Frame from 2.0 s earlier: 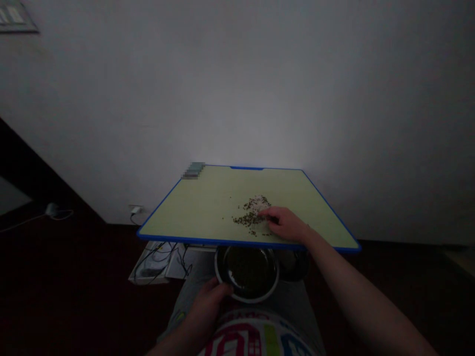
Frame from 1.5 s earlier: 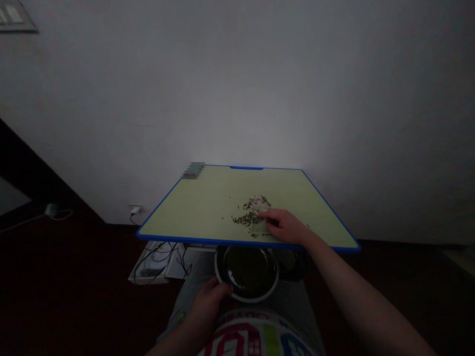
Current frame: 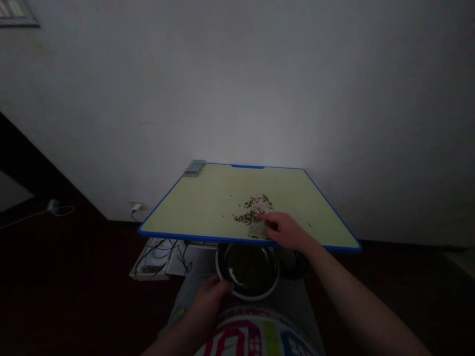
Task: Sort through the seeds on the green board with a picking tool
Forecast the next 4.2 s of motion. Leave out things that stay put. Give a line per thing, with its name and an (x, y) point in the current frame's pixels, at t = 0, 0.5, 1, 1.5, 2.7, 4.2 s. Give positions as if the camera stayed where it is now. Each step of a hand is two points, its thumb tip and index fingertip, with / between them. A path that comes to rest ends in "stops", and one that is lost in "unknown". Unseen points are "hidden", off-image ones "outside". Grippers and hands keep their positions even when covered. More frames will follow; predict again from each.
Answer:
clear plastic scraper tool: (257, 226) (267, 221) (258, 230) (262, 229) (262, 232) (250, 223)
right hand: (269, 228)/(256, 218) (279, 224)/(266, 215) (269, 232)/(257, 221) (275, 231)/(264, 221) (270, 231)/(260, 227) (259, 225)/(250, 217)

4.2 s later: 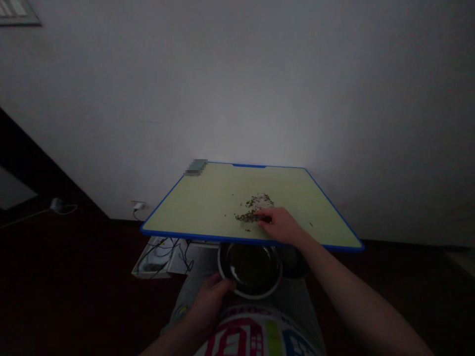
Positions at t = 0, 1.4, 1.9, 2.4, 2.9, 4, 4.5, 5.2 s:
clear plastic scraper tool: (252, 222) (234, 181) (230, 189) (230, 199) (219, 206) (221, 228) (259, 242) (223, 229)
round metal bowl of green beans: (250, 268) (249, 268) (247, 269) (248, 267) (238, 263) (233, 261) (240, 262) (240, 263)
left hand: (236, 286)/(240, 276) (235, 286)/(239, 277) (232, 287)/(238, 275) (234, 287)/(239, 275) (226, 280)/(227, 271) (223, 280)/(224, 272) (228, 281)/(229, 273) (230, 281)/(231, 276)
right hand: (261, 223)/(252, 216) (241, 184)/(237, 179) (238, 190)/(234, 186) (236, 200)/(234, 195) (225, 208)/(224, 203) (226, 227)/(222, 223) (263, 242)/(259, 244) (220, 246)/(218, 242)

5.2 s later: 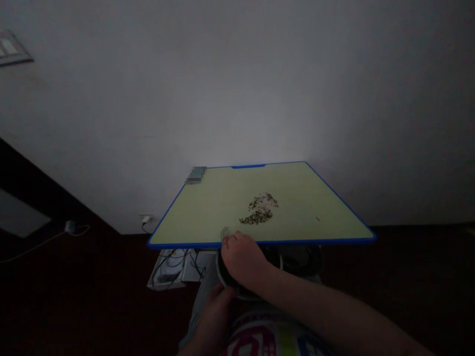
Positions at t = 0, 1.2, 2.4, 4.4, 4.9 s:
clear plastic scraper tool: (228, 234) (240, 237) (237, 200) (245, 235) (245, 235)
right hand: (227, 252)/(225, 248) (247, 250)/(241, 244) (243, 201)/(239, 196) (250, 249)/(245, 242) (250, 250)/(244, 243)

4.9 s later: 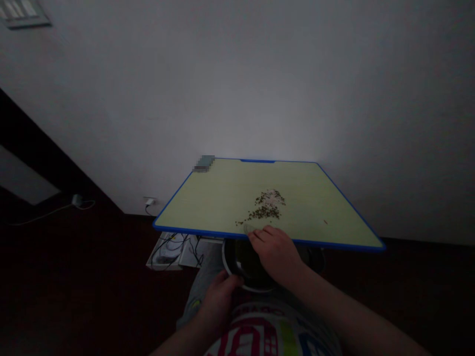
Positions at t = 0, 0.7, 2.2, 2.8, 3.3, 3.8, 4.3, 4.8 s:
clear plastic scraper tool: (250, 228) (264, 222) (252, 224) (244, 219) (243, 233) (251, 226) (270, 217) (253, 225)
right hand: (254, 244)/(248, 236) (269, 225)/(261, 221) (260, 225)/(251, 220) (252, 220)/(244, 217) (253, 231)/(244, 231) (260, 226)/(252, 224) (277, 219)/(270, 212) (262, 224)/(253, 217)

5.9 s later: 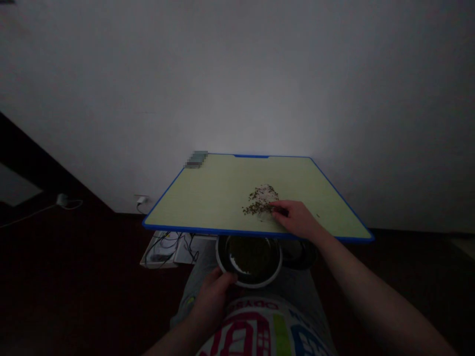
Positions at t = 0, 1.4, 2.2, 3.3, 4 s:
clear plastic scraper tool: (266, 212) (262, 208) (262, 209) (258, 228) (278, 217)
left hand: (239, 276)/(240, 266) (238, 276)/(240, 267) (237, 273)/(238, 265) (237, 270)/(233, 249) (237, 271)/(234, 252)
right hand: (274, 213)/(267, 205) (268, 209)/(262, 201) (269, 212)/(263, 205) (269, 234)/(258, 231) (284, 216)/(274, 213)

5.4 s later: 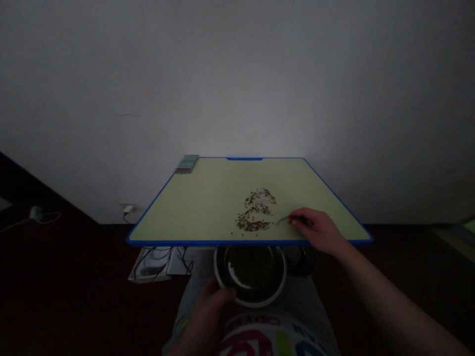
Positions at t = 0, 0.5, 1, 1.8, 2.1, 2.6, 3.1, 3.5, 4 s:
clear plastic scraper tool: (284, 221) (273, 221) (265, 224) (270, 226) (262, 223) (239, 227) (267, 222) (254, 226) (240, 232)
right hand: (293, 221)/(287, 219) (283, 222)/(277, 220) (275, 225)/(267, 223) (281, 226)/(274, 224) (272, 225)/(264, 223) (248, 227)/(239, 226) (275, 224)/(269, 222) (264, 227)/(257, 223) (249, 232)/(242, 225)

